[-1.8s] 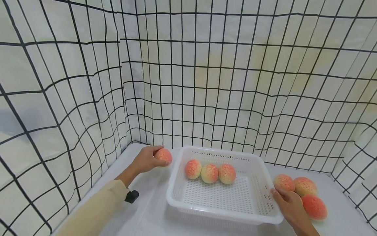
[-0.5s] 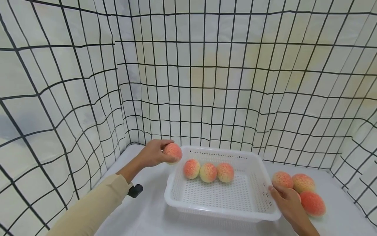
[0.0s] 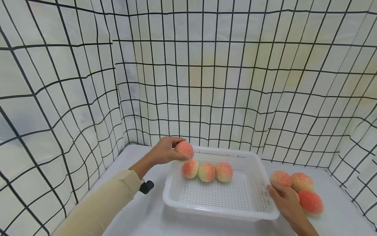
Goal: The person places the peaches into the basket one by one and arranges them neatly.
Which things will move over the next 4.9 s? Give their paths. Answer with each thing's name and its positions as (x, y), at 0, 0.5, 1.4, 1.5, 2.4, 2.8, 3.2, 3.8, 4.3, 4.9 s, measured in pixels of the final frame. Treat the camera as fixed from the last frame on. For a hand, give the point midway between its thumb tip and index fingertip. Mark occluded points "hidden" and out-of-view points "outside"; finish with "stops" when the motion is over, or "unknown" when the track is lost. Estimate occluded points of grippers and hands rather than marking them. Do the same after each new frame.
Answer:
pink and yellow peach: (184, 151) (205, 155) (236, 162) (241, 164) (246, 173) (244, 174) stops
left hand: (181, 150) (202, 154) (233, 162) (237, 164) (241, 173) (239, 173) (239, 172) (240, 173) (225, 146) (173, 145)

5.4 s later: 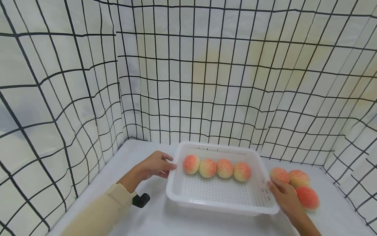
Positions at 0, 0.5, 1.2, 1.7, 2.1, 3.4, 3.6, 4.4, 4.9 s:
deep red peach: (307, 198) (307, 198) (307, 198) (307, 198) (306, 195) (304, 184) (297, 180) (266, 173) (242, 173)
right hand: (261, 178) (261, 177) (272, 175) (293, 184) (296, 191) (294, 181) (287, 178) (255, 171) (231, 171)

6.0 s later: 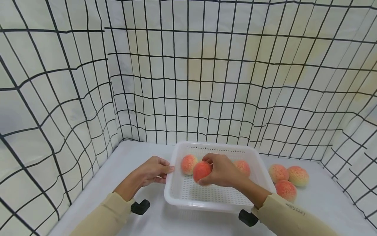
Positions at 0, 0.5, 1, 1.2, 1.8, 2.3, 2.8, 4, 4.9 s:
deep red peach: (203, 172) (193, 173) (191, 169) (189, 170) (186, 175) (187, 186) (187, 183) stops
right hand: (193, 172) (183, 173) (181, 168) (179, 170) (176, 173) (179, 185) (179, 183) (246, 147) (275, 184)

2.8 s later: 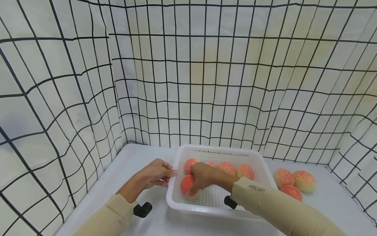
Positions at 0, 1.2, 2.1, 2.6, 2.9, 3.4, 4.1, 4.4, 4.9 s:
red-orange peach: (292, 194) (292, 194) (292, 194) (296, 192) (298, 189) (301, 181) (272, 172) (254, 172) (232, 177)
right hand: (182, 186) (249, 150) (280, 189) (285, 187) (288, 184) (287, 177) (260, 170) (243, 171) (222, 178)

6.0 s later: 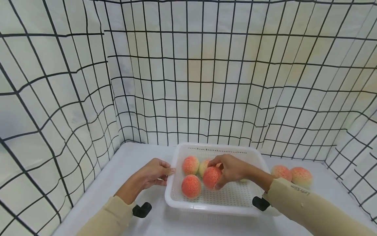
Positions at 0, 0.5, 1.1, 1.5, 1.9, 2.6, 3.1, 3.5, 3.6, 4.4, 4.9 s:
red-orange peach: (213, 178) (211, 182) (208, 186) stops
yellow peach with red speckles: (301, 177) (301, 177) (301, 177) (301, 177) (301, 177) (301, 177) (303, 176) (302, 176) (304, 176) (309, 171) (306, 169)
right hand: (203, 178) (202, 181) (199, 186) (200, 183) (217, 165) (285, 166) (290, 171) (291, 172) (292, 171) (299, 167) (295, 165)

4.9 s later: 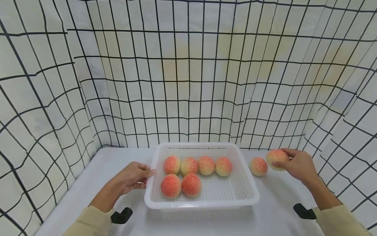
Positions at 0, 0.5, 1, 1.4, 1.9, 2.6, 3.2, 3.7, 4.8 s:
yellow peach with red speckles: (277, 159) (269, 158) (260, 160) (251, 162) (240, 165) (227, 169) (215, 174) (209, 181) (210, 183)
right hand: (269, 156) (260, 155) (251, 157) (242, 159) (231, 163) (218, 167) (207, 173) (200, 180) (206, 177)

